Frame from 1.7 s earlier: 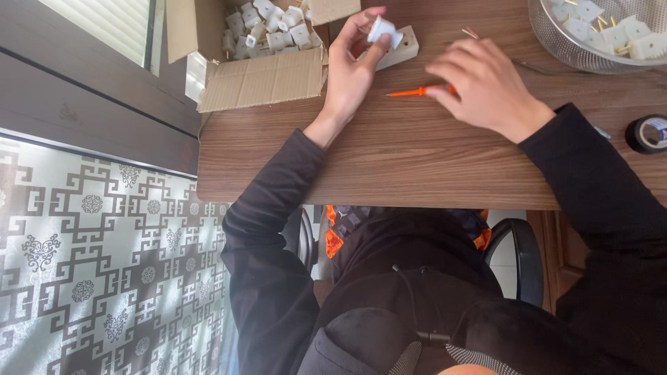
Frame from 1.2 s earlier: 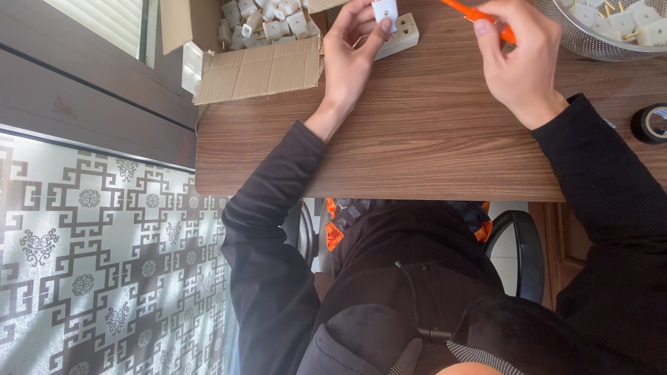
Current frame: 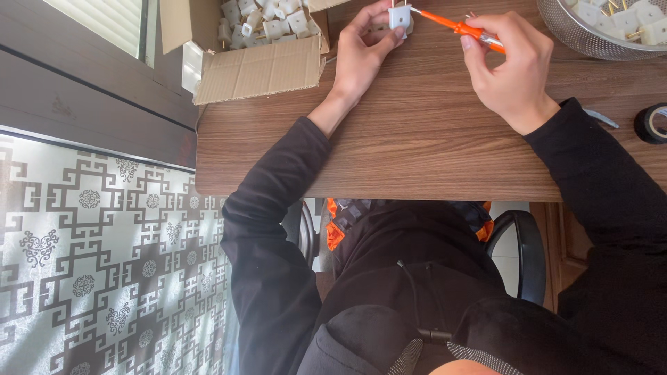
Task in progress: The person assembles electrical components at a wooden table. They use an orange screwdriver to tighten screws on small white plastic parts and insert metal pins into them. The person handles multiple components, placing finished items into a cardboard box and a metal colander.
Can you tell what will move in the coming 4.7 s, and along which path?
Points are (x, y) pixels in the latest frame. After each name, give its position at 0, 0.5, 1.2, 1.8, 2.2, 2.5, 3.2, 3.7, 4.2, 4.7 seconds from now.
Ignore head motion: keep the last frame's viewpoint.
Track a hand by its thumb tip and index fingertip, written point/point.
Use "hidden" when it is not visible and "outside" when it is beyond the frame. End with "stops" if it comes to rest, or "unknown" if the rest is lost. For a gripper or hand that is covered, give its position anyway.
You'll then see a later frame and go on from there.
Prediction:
orange screwdriver: (461, 28) (458, 35) (452, 36) (452, 36) (449, 40) (449, 37) (455, 44) (456, 43) (456, 40) (463, 39)
left hand: (402, 30)/(395, 4) (399, 29)/outside (401, 30)/(396, 5) (402, 30)/(395, 4) (405, 34)/(394, 5) (402, 30)/(393, 2) (402, 32)/(396, 7) (402, 33)/(397, 18) stops
right hand: (470, 33)/(470, 24) (464, 37)/(466, 30) (458, 39)/(460, 33) (456, 39)/(458, 32) (452, 44)/(454, 36) (469, 37)/(462, 38) (461, 40)/(455, 50) (454, 48)/(453, 37) (457, 44)/(460, 31) (484, 37)/(478, 17)

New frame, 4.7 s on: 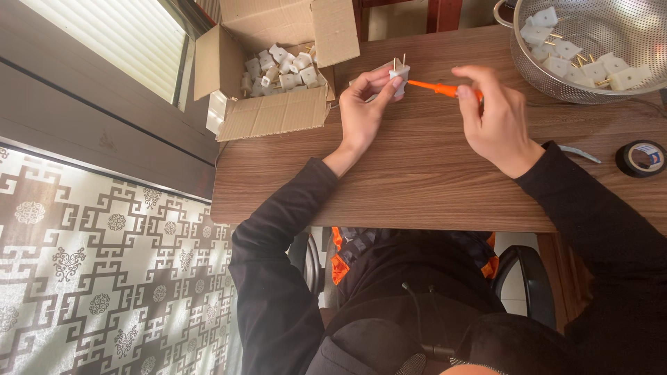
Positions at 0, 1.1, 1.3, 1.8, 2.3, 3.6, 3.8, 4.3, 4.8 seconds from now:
left hand: (399, 82)/(395, 71) (402, 82)/(396, 68) (402, 84)/(399, 72) (401, 85)/(396, 66) (405, 88)/(401, 74) (402, 86)/(399, 73) (404, 89)/(401, 75) (408, 93)/(405, 78) (405, 88)/(399, 71)

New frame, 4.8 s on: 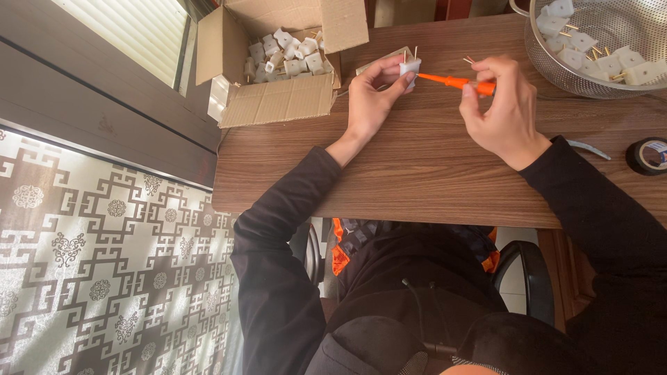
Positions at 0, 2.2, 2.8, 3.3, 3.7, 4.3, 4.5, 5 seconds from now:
orange screwdriver: (455, 82) hidden hidden (467, 83) (454, 85) (457, 84) (456, 87) (470, 87)
white plastic plug body: (410, 71) (426, 91) (408, 85) (413, 83) (414, 78) (418, 81) (416, 80) (418, 87)
left hand: (413, 77)/(409, 59) (422, 90)/(425, 85) (404, 75)/(412, 82) (405, 77)/(412, 77) (410, 84)/(408, 63) (415, 85)/(414, 65) (415, 83)/(413, 65) (417, 87)/(415, 71)

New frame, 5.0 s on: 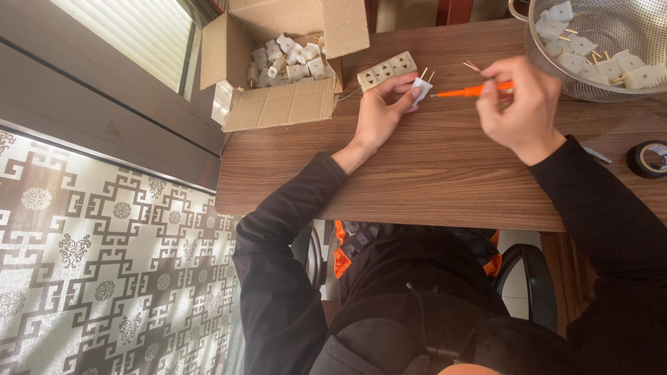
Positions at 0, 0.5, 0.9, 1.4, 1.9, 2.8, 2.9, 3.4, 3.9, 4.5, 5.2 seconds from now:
orange screwdriver: (472, 91) (489, 68) (484, 68) (469, 76) (459, 92) (443, 85) stops
white plastic plug body: (420, 91) (425, 110) (426, 106) (422, 104) (429, 109) (426, 112) (426, 110) (429, 110) (432, 108) stops
white plastic plug cover: hidden hidden hidden hidden (422, 94) (413, 83) (412, 85) (411, 88) (408, 99) (401, 92) (401, 92)
left hand: (419, 91)/(418, 75) (427, 117)/(429, 104) (428, 114)/(427, 103) (426, 113)/(430, 92) (428, 102)/(427, 83) (410, 84)/(413, 68) (411, 86)/(412, 70) (410, 91)/(413, 76) (404, 102)/(409, 90) (433, 125)/(426, 124) (431, 117)/(421, 121)
right hand: (492, 80)/(489, 73) (512, 62)/(512, 63) (502, 65)/(504, 67) (478, 74)/(473, 71) (468, 106)/(473, 96) (432, 118)/(432, 107) (433, 115)/(433, 106) (438, 115)/(439, 110) (440, 116)/(440, 110) (445, 114)/(445, 108) (441, 116)/(440, 113)

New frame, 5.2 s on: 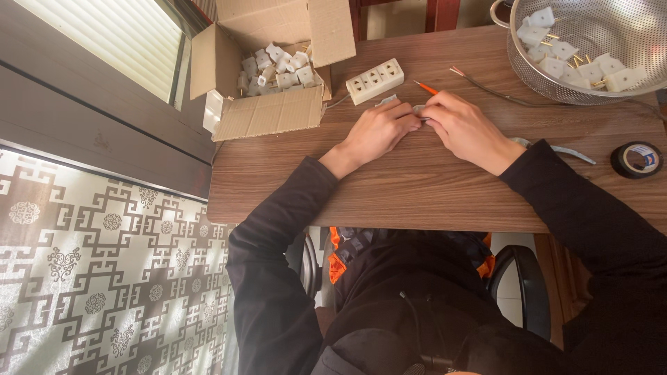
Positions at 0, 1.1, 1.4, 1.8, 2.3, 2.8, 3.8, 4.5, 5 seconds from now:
left hand: (417, 123)/(409, 127) (416, 123)/(420, 122) (417, 127)/(419, 123) (414, 129)/(414, 125) (414, 126)/(412, 124) (418, 123)/(417, 120) (422, 128)/(425, 115) (411, 120)/(411, 114) (409, 119)/(407, 115)
right hand: (429, 122)/(427, 119) (435, 114)/(438, 111) (430, 124)/(434, 116) (430, 124)/(434, 120) (433, 123)/(434, 116) (434, 122)/(435, 113) (439, 108)/(438, 104) (430, 126)/(435, 118) (433, 122)/(434, 119)

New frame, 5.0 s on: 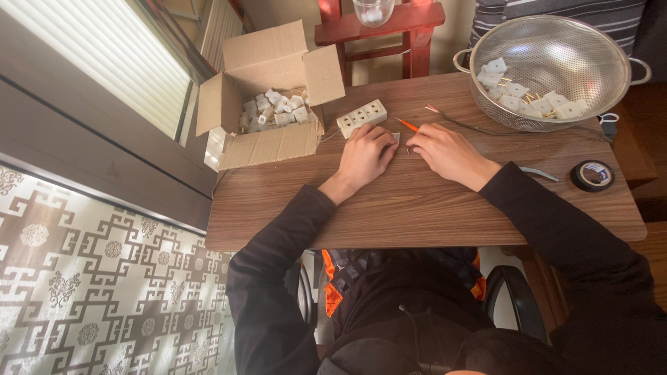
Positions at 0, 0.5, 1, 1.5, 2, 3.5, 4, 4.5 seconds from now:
orange screwdriver: (412, 127) (412, 127) (412, 127) (412, 127) (412, 127) hidden (450, 107) hidden
left hand: (394, 148)/(392, 145) (391, 145)/(387, 145) (397, 149)/(396, 144) (399, 153)/(400, 145) (394, 138)/(401, 131) (367, 116)/(377, 107) (380, 124)/(390, 121) (379, 125)/(391, 122)
right hand: (415, 151)/(416, 148) (415, 151)/(414, 149) (414, 152)/(416, 149) (412, 150)/(413, 145) (474, 124)/(453, 108) unknown

